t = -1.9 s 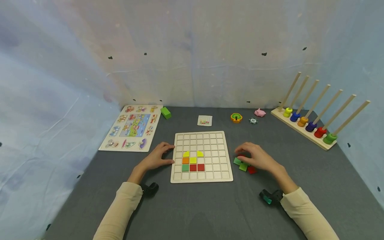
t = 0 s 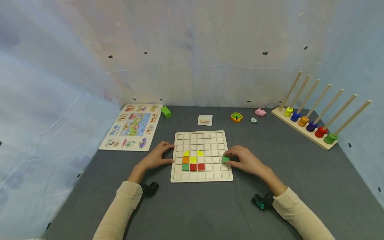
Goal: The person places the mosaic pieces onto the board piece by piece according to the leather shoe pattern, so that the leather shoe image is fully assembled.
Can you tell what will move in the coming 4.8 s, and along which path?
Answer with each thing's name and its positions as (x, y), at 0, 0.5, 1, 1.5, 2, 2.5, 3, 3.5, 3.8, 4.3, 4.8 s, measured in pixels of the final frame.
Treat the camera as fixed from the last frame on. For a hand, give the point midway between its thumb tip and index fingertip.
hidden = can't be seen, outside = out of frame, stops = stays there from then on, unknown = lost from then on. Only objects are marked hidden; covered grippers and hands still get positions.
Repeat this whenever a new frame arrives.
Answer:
green square tile: (226, 159) (211, 167) stops
green square tile: (247, 161) (247, 161) (247, 161) (247, 161) (247, 161) (247, 161) (247, 161) (249, 158) (248, 159) (249, 158) (232, 158)
right hand: (223, 161) (209, 170) (208, 170) (211, 164) (230, 156) (240, 162) (241, 165) (242, 162) (243, 162) (244, 160) (229, 158)

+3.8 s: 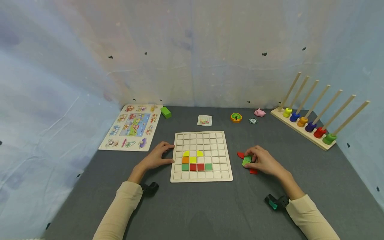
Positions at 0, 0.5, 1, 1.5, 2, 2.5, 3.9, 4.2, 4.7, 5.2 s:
green square tile: (248, 159) (249, 158) (231, 158) (216, 165) stops
light green square tile: (245, 163) (247, 163) (247, 163) (247, 163) (247, 163) hidden (246, 162) (232, 160) (206, 161) (200, 160)
right hand: (243, 162) (243, 160) (229, 158) (214, 164) (215, 164) (231, 155) (244, 164) (230, 161) (204, 163) (199, 163)

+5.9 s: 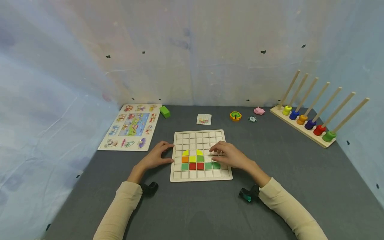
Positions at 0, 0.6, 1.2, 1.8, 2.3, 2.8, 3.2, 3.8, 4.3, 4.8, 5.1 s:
red square tile: (254, 170) (254, 170) (252, 168) (244, 163) (215, 159) (208, 159) stops
red quarter-circle tile: (241, 154) (241, 154) (241, 154) (241, 154) (241, 154) (241, 154) (241, 154) (240, 155) (240, 155) (237, 151) (225, 147)
right hand: (209, 156) (235, 160) (246, 167) (238, 165) (210, 162) (206, 163) (206, 161) (229, 153) (236, 155) (234, 154) (221, 150)

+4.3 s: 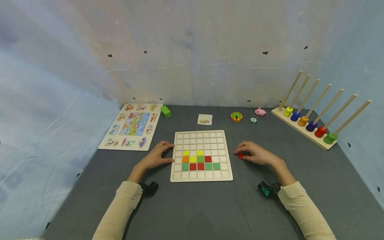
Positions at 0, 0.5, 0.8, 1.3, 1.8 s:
red quarter-circle tile: (241, 156) (238, 152) (226, 148) (217, 153) (215, 159)
right hand: (236, 156) (235, 154) (221, 151) (211, 155) (211, 158)

